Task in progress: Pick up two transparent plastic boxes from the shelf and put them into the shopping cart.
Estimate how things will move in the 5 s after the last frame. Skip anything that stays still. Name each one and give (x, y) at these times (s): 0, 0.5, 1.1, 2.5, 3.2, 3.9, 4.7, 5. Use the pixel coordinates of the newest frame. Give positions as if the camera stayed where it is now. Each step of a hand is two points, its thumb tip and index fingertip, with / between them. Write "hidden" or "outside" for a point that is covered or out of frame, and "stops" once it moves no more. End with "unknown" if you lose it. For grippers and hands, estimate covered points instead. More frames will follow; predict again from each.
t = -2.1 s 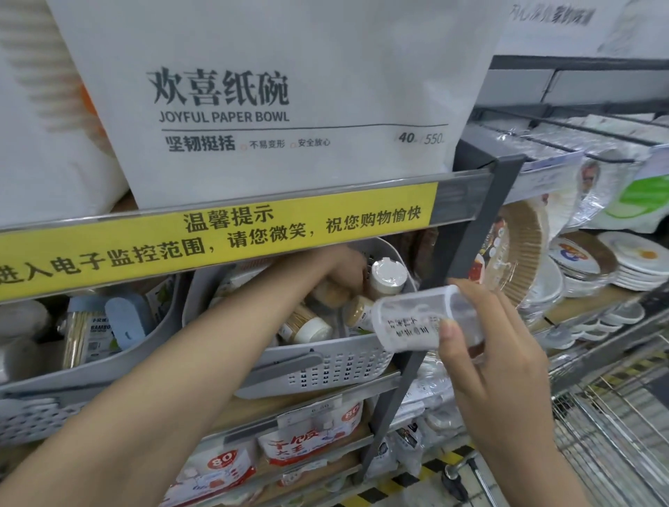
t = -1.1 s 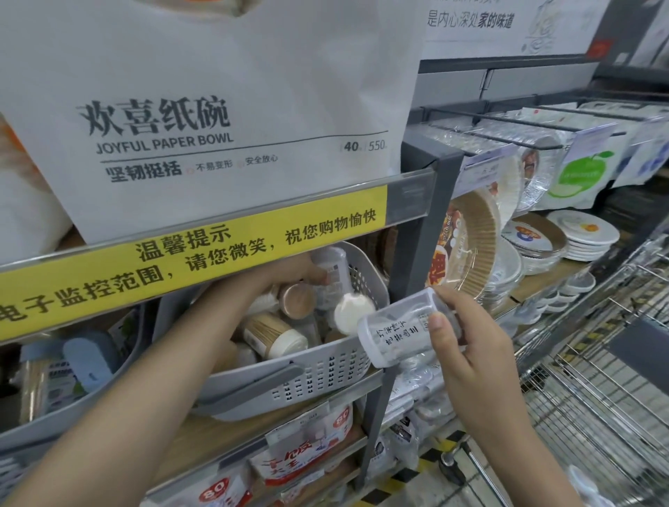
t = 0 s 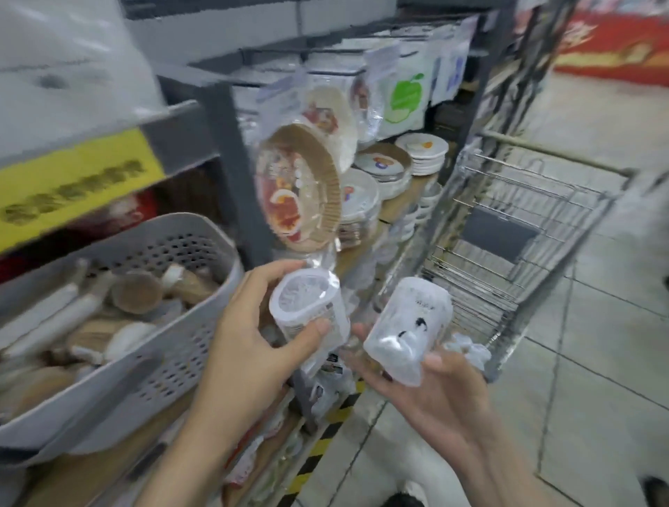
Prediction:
translucent plastic floss box: (410, 330) (585, 346) (520, 297) (473, 340) (473, 337) (478, 339) (478, 339) hidden
translucent plastic floss box: (309, 312) (500, 293) (463, 273) (465, 327) (465, 328) (464, 329) (464, 329) hidden
left hand: (343, 330)/(327, 274) (496, 307)/(488, 277) (460, 289)/(462, 271) (461, 331)/(463, 328) (461, 331)/(462, 328) (453, 299)/(453, 299) (461, 304)/(452, 290) (408, 385)/(388, 364)
right hand: (417, 371)/(385, 308) (594, 349)/(557, 339) (504, 296)/(518, 293) (483, 337)/(482, 338) (482, 336)/(482, 337) (487, 311)/(486, 310) (517, 324)/(504, 315) (476, 350)/(455, 338)

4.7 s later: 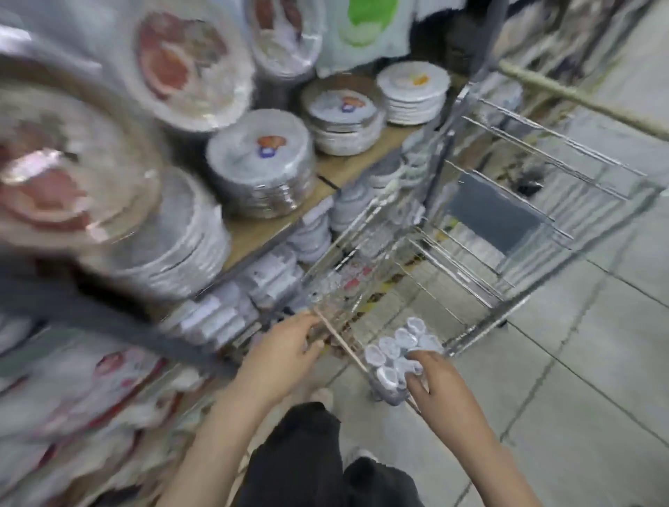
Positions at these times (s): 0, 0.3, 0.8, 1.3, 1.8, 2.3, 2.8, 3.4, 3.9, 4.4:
left hand: (323, 333)/(328, 308) (129, 456)/(131, 417) outside outside outside outside outside outside outside outside
right hand: (406, 367)/(402, 349) (280, 413)/(270, 387) outside outside outside outside outside outside outside outside

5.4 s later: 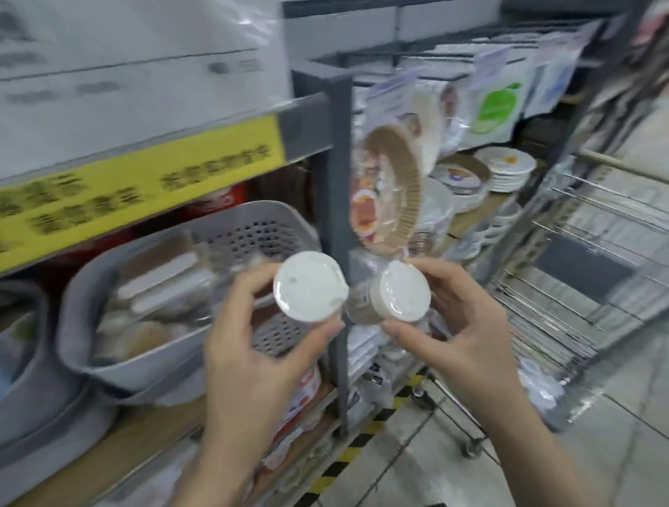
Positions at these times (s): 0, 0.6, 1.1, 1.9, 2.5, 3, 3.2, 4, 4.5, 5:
white-lidded toothpick jar: (310, 287) (556, 303) (561, 275) (563, 318) (576, 329) stops
white-lidded toothpick jar: (392, 294) (659, 359) (620, 310) (593, 337) stops
left hand: (343, 325)/(304, 266) (573, 328)/(562, 297) (571, 287)/(563, 268) (569, 325)/(568, 314) (584, 332)/(580, 325) (570, 335)/(569, 327) (561, 326)/(563, 323) (559, 303)/(557, 285) (431, 380)/(416, 353) (149, 500)/(142, 457)
right hand: (377, 326)/(395, 270) (635, 371)/outside (599, 308)/(622, 302) (582, 329)/(595, 334) (587, 338)/(598, 340) (591, 335)/(598, 338) (586, 328)/(593, 330) (611, 329)/(604, 316) (521, 377)/(504, 360) (300, 417)/(276, 388)

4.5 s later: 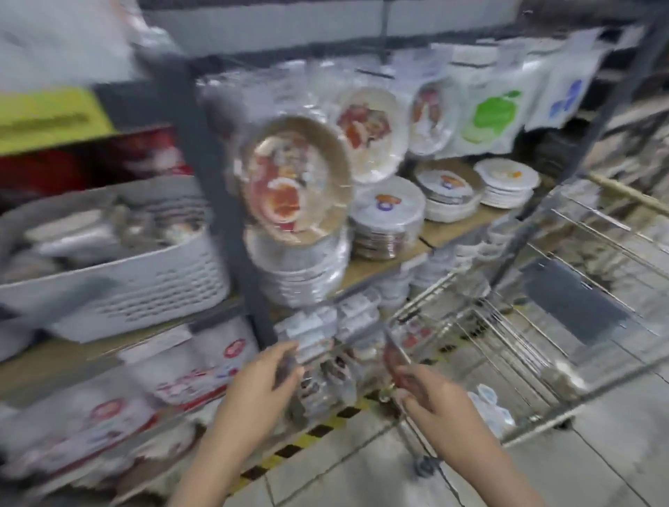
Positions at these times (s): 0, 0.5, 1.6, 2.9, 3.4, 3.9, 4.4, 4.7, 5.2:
clear round toothpick jar: hidden (17, 271) (17, 271) outside (182, 293) (624, 414) (606, 336) (581, 334) (535, 322)
clear round toothpick jar with green label: hidden hidden (161, 238) (97, 214) (286, 320) outside outside outside (572, 316)
left hand: (295, 365)/(294, 338) outside (30, 243)/(44, 230) (6, 242)/outside (196, 333)/(213, 279) (650, 452)/(623, 398) (618, 354)/(606, 329) (595, 347)/(575, 329) (544, 326)/(527, 317)
right hand: (386, 383)/(379, 364) (128, 360)/(121, 332) (166, 235)/(181, 227) (120, 239)/(143, 194) (291, 340)/(327, 301) outside (668, 370)/outside (651, 341)/(653, 324) (558, 329)/(556, 317)

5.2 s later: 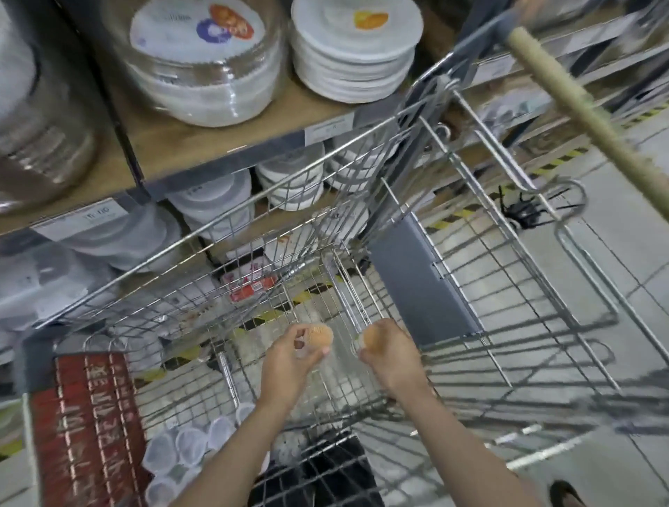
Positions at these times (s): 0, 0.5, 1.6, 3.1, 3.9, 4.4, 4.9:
clear round toothpick jar: (317, 338) (303, 270) (309, 262) stops
clear round toothpick jar with green label: (372, 338) (329, 257) stops
left hand: (331, 344)/(316, 321) (309, 273)/(297, 264) (315, 266)/(304, 260) outside unknown
right hand: (358, 346)/(370, 319) (328, 265)/(329, 250) (329, 263)/(333, 249) outside/(21, 474) unknown

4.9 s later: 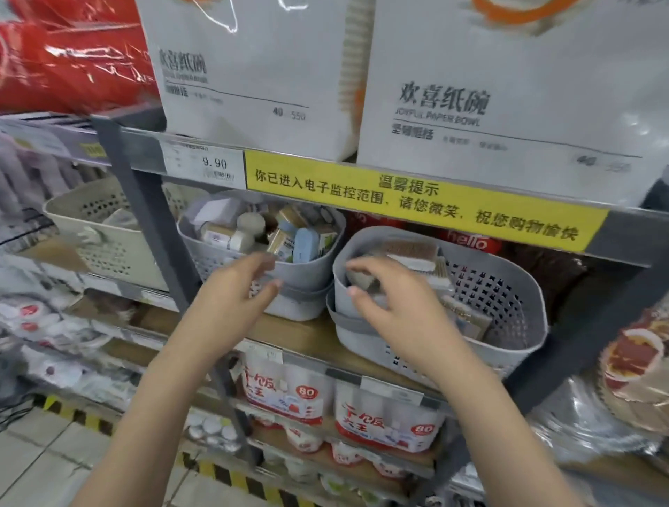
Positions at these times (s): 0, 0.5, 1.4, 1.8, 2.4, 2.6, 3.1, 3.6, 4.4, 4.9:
blue-lidded toothpick box: (281, 241) (283, 244) (287, 227) (329, 270) outside outside outside outside outside outside
blue-lidded toothpick box: (305, 245) (305, 246) (336, 232) (437, 325) hidden hidden outside outside outside outside
left hand: (278, 274)/(278, 250) (284, 224)/(288, 212) (280, 223)/(274, 220) (316, 279)/(313, 243) outside outside outside outside outside outside
right hand: (347, 281)/(339, 255) (309, 251)/(296, 220) (342, 238)/(348, 215) (439, 334)/(457, 294) unknown

